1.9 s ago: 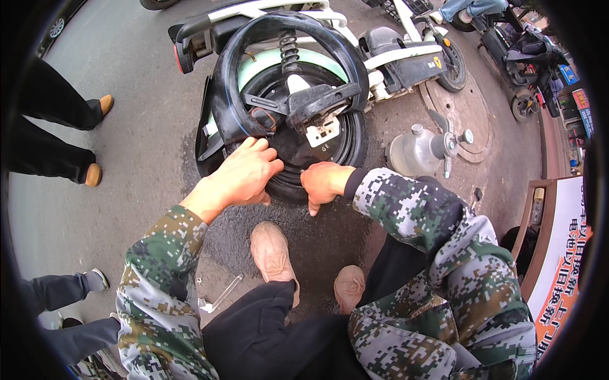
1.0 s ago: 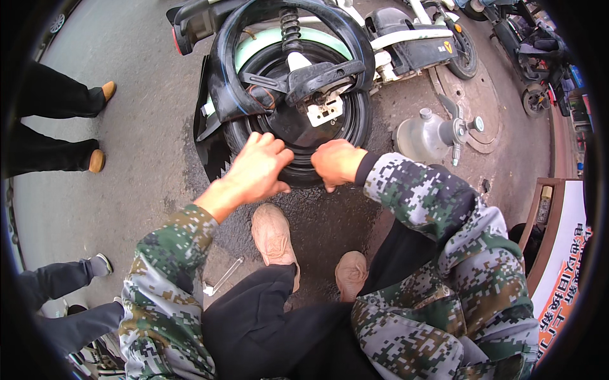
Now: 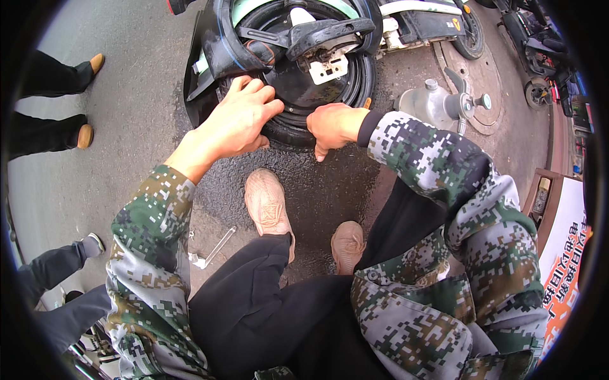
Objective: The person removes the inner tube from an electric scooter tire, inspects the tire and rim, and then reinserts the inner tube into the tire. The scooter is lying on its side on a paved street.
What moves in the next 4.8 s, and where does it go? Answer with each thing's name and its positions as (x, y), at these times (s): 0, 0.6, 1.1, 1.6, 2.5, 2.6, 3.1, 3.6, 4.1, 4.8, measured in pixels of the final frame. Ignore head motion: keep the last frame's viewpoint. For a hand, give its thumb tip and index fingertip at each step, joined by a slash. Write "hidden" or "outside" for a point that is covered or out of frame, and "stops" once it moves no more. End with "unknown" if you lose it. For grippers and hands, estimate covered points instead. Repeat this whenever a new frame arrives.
left hand: (262, 142)/(275, 111) (251, 141)/(271, 110) (310, 155)/(313, 126) (265, 144)/(273, 106) (273, 150)/(278, 115) (274, 149)/(278, 114) (302, 155)/(302, 118) (282, 154)/(285, 115) (289, 157)/(289, 121) (289, 156)/(287, 121)
right hand: (321, 160)/(327, 140) (306, 167)/(310, 143) (369, 139)/(358, 121) (339, 156)/(339, 136) (326, 168)/(332, 139) (298, 167)/(306, 141) (351, 148)/(349, 128) (294, 165)/(297, 138) (335, 167)/(339, 138) (382, 131)/(372, 113)

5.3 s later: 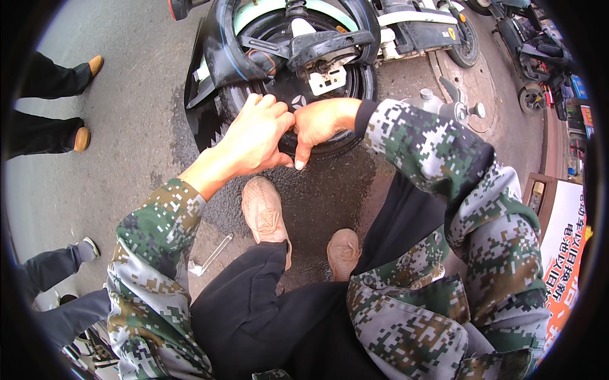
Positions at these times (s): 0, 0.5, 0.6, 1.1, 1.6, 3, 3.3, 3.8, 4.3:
left hand: (286, 164)/(287, 126) (307, 169)/(306, 137) (299, 164)/(300, 132) (281, 163)/(287, 126) (281, 163)/(286, 128) (266, 156)/(279, 118) (276, 160)/(288, 131) stops
right hand: (304, 172)/(304, 147) (346, 154)/(340, 140) (353, 149)/(347, 137) (313, 177)/(309, 152) (367, 154)/(357, 137) (311, 168)/(315, 149) (358, 138)/(353, 132) (324, 174)/(328, 150) (321, 178)/(319, 151)

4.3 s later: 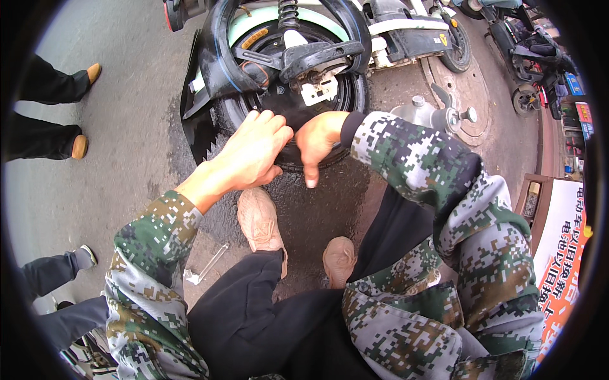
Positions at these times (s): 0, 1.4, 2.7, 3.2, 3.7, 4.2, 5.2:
right hand: (316, 188)/(313, 160) (295, 186)/(297, 159) (365, 146)/(358, 133) (359, 160)/(350, 147) (352, 170)/(346, 149) (304, 184)/(303, 158) (362, 158)/(355, 143)

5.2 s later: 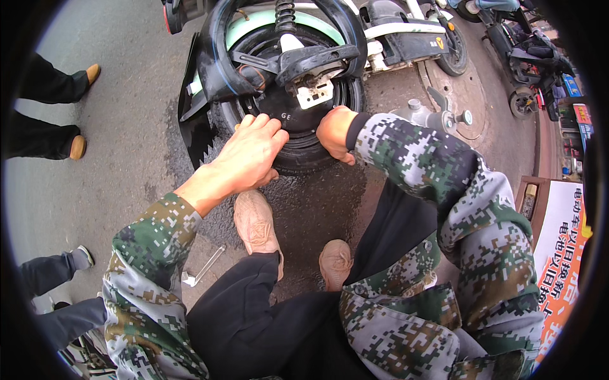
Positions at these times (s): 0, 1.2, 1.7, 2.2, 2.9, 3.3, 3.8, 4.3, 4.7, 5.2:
right hand: (358, 161)/(351, 146) (308, 184)/(311, 159) (316, 188)/(316, 162) (366, 156)/(354, 134) (319, 183)/(320, 158) (363, 159)/(355, 141) (333, 169)/(331, 150) (308, 181)/(302, 158) (360, 147)/(351, 135) (309, 183)/(312, 160)

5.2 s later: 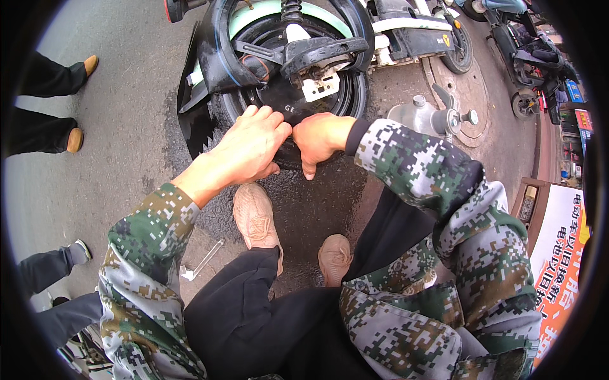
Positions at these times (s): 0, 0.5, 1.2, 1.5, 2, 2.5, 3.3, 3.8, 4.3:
left hand: (271, 166)/(282, 136) (296, 170)/(299, 138) (278, 171)/(284, 136) (279, 171)/(283, 137) (279, 172)/(284, 138) (297, 170)/(296, 140) (283, 170)/(283, 136) stops
right hand: (311, 177)/(314, 154) (337, 137)/(339, 136) (313, 182)/(308, 155) (363, 154)/(356, 139) (307, 183)/(309, 158) (325, 165)/(325, 152) (324, 179)/(325, 155) (361, 161)/(352, 143) (299, 185)/(302, 159)

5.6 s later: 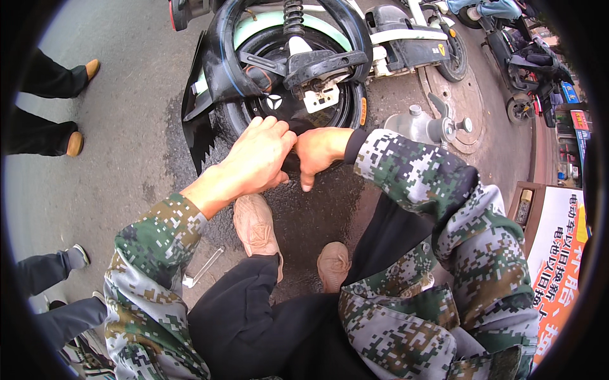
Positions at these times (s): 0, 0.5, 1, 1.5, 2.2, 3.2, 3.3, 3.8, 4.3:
left hand: (282, 177)/(287, 144) (282, 178)/(287, 145) (280, 176)/(285, 147) (280, 178)/(286, 146) (280, 178)/(285, 144) (264, 168)/(271, 143) (261, 168)/(269, 141) (295, 177)/(293, 149) (286, 177)/(286, 146)
right hand: (315, 189)/(317, 166) (337, 183)/(332, 163) (361, 156)/(352, 137) (318, 186)/(318, 166) (309, 190)/(308, 167) (314, 180)/(317, 161) (309, 181)/(315, 161) (334, 149)/(337, 147) (346, 163)/(340, 151)

